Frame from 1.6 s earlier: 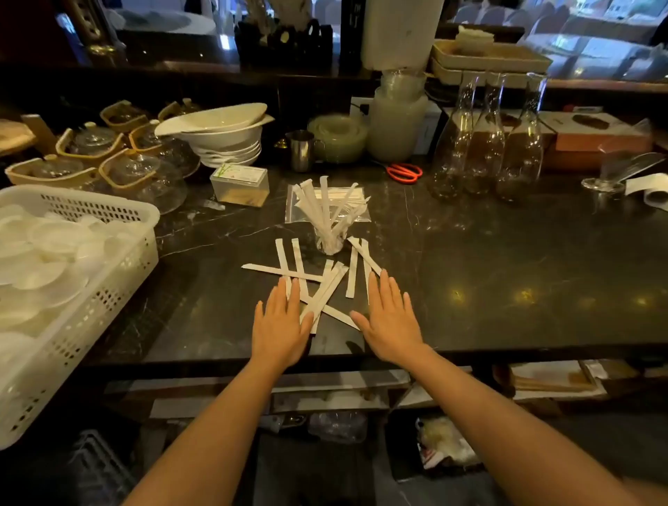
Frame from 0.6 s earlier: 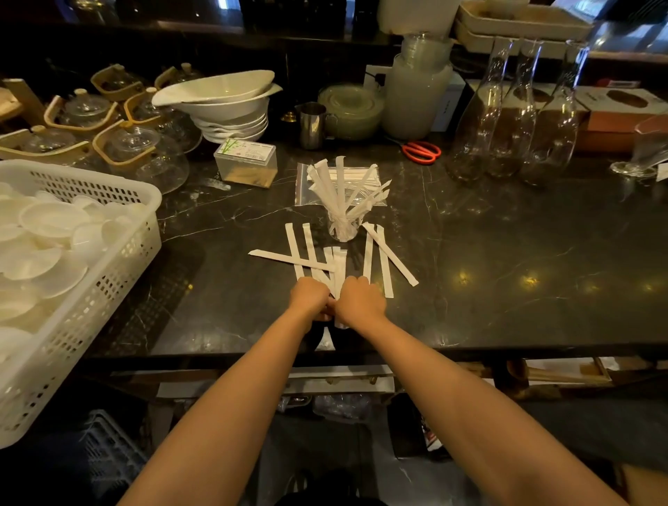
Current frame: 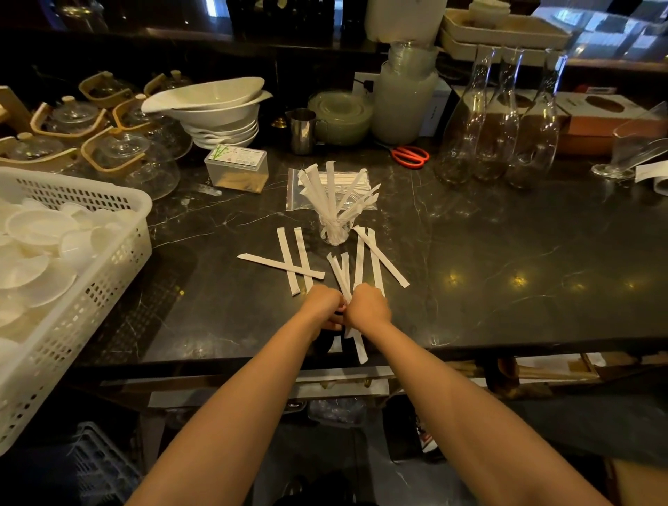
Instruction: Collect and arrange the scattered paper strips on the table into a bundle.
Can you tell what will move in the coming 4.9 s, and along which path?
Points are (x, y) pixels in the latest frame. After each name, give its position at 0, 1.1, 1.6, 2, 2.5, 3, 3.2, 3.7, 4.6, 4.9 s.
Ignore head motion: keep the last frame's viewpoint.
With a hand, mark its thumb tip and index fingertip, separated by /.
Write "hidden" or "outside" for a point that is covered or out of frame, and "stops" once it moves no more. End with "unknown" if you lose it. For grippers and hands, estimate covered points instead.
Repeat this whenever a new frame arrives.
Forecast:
bundle of white paper-wrapped straws: (348, 300) (311, 279) (292, 267) (291, 265) (301, 266) (304, 264) (306, 263) (308, 262) (238, 273) (234, 272)
left hand: (338, 305)/(346, 305) (323, 265)/(334, 272) (299, 257)/(310, 267) (298, 253)/(307, 263) (309, 258)/(317, 267) (314, 258)/(320, 267) (323, 254)/(318, 263) (315, 245)/(319, 238) (242, 250)/(250, 258) (247, 248)/(245, 259)
right hand: (347, 305)/(354, 302) (314, 291)/(313, 300) (363, 259)/(385, 251) (350, 257)/(374, 244) (382, 261)/(379, 258) (385, 271)/(385, 266) (364, 280)/(368, 275) (309, 274)/(307, 269) (275, 261)/(303, 251) (281, 268)/(297, 250)

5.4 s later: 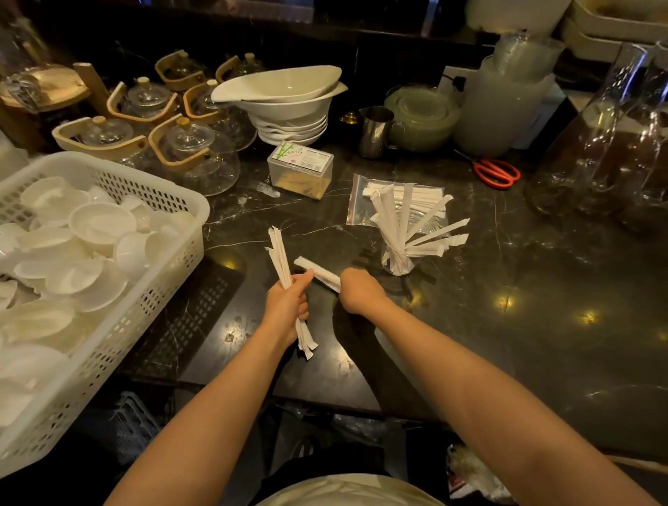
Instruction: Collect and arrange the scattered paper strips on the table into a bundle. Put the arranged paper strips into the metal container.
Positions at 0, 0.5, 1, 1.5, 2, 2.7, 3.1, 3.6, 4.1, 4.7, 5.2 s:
bundle of white paper-wrapped straws: (290, 292) (330, 259) (353, 266) (354, 271) (371, 229) (431, 169) (418, 188) (406, 215) (406, 222) stops
left hand: (313, 272)/(307, 280) (350, 255)/(350, 248) (379, 277)/(379, 265) (380, 273)/(381, 262) (399, 216)/(401, 211) (449, 147)/(452, 137) (442, 168)/(445, 165) (428, 181)/(431, 189) (411, 175)/(392, 207) (409, 198)/(393, 212) (413, 189)/(408, 177)
right hand: (348, 291)/(347, 287) (337, 265)/(328, 256) (357, 290)/(349, 265) (350, 295)/(345, 265) (367, 243)/(360, 223) (429, 162)/(423, 151) (419, 186)/(406, 180) (417, 195)/(423, 181) (429, 201)/(433, 211) (436, 249)/(428, 227) (435, 237)/(427, 233)

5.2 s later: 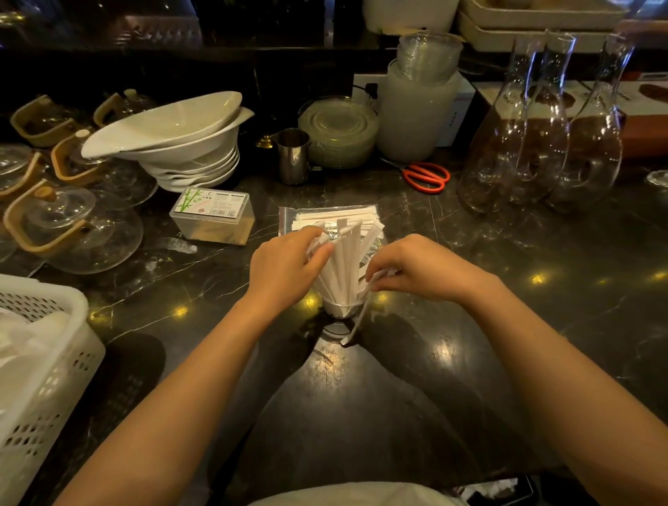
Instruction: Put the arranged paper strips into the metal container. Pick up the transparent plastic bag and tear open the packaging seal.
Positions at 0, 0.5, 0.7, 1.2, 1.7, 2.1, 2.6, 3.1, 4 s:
single white paper-wrapped straw: (362, 310) (374, 294) (385, 259) (354, 272) hidden hidden hidden hidden hidden
transparent zip plastic bag: (331, 225) (331, 225) (331, 225) (331, 225) (331, 225) (331, 225) (328, 230) (327, 196) (262, 145)
left hand: (333, 234)/(327, 217) (327, 238)/(324, 217) (320, 233)/(321, 217) (315, 233)/(319, 222) (308, 204)/(313, 204) (284, 212)/(276, 205) (291, 229)/(287, 236) (315, 161)/(309, 171) (253, 54)/(269, 86)
right hand: (368, 284)/(360, 279) (371, 270)/(363, 259) (396, 218)/(395, 210) (349, 253)/(347, 247) (329, 223)/(328, 216) (333, 200)/(332, 188) (311, 235)/(310, 226) (304, 179)/(312, 182) (240, 118)/(261, 110)

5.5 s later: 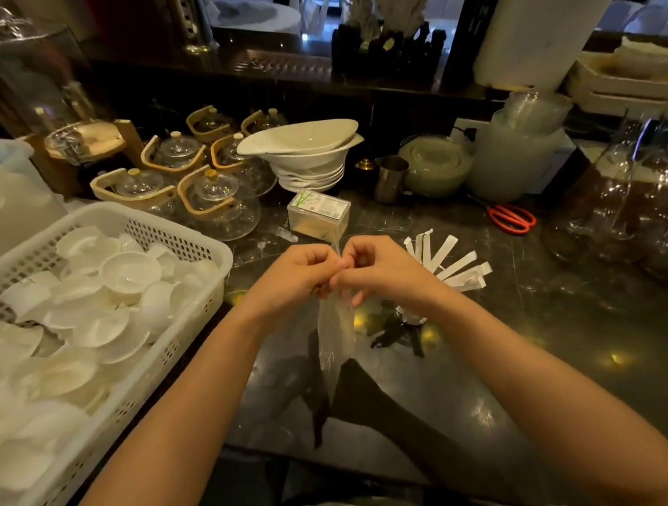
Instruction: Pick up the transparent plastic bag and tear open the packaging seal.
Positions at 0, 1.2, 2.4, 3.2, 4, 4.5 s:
transparent zip plastic bag: (335, 318) (338, 359) (335, 361) (341, 362) (348, 359) (350, 355)
left hand: (351, 260)/(348, 279) (360, 311)/(364, 329) (365, 309)/(363, 333) (357, 304)/(359, 328) (357, 322)/(361, 340) (370, 304)/(367, 334)
right hand: (327, 283)/(340, 274) (343, 334)/(348, 338) (347, 332)/(340, 337) (353, 321)/(351, 335) (359, 315)/(359, 329) (355, 313)/(349, 335)

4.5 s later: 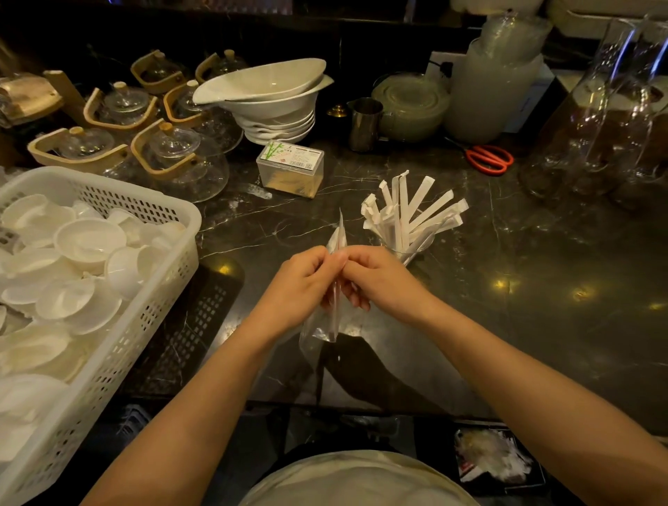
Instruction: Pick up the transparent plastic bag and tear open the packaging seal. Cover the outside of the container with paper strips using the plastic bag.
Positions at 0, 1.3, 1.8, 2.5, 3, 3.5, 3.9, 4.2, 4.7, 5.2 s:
transparent zip plastic bag: (327, 295) (335, 294) (344, 303) (320, 202) (369, 126) (442, 89) (438, 113) (433, 119) (441, 110) (447, 78)
left hand: (346, 247)/(345, 278) (295, 249)/(285, 259) (361, 252)/(347, 257) (260, 206)/(315, 230) (370, 111)/(370, 98) (464, 100)/(469, 62) (460, 122)/(466, 92) (442, 128)/(454, 107) (443, 111)/(456, 95) (423, 16)/(456, 13)
right hand: (333, 259)/(327, 280) (390, 274)/(400, 288) (340, 268)/(327, 261) (357, 143)/(332, 149) (430, 111)/(412, 47) (442, 92)/(452, 56) (441, 120)/(440, 91) (440, 133)/(444, 95) (447, 119)/(446, 84) (456, 111)/(459, 68)

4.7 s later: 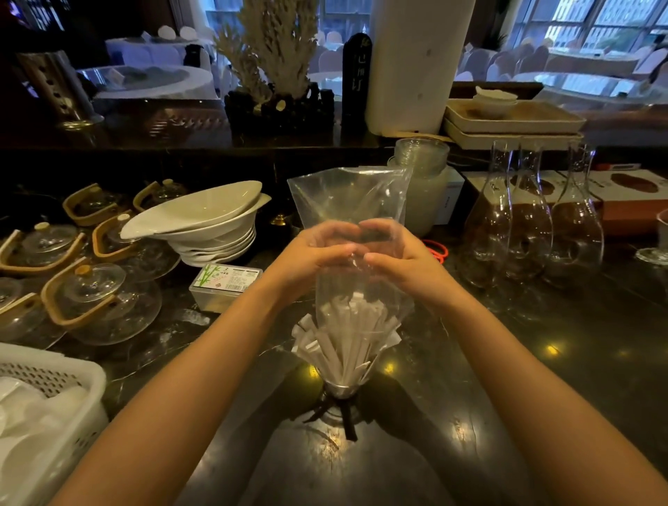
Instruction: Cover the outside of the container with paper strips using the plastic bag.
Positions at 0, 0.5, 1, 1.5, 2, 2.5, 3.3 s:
transparent zip plastic bag: (355, 247) (351, 225) (335, 244) (382, 273) (396, 299) (449, 276) (405, 215)
left hand: (357, 248)/(366, 233) (319, 177)/(348, 173) (287, 197)/(316, 187) (300, 233)/(314, 236) (340, 218)/(348, 235) (417, 200)/(415, 181) (375, 191)/(375, 202)
right hand: (362, 256)/(355, 224) (364, 256)/(362, 214) (394, 285)/(398, 278) (461, 256)/(471, 267) (482, 256)/(489, 264) (502, 201)/(506, 205) (430, 222)/(434, 216)

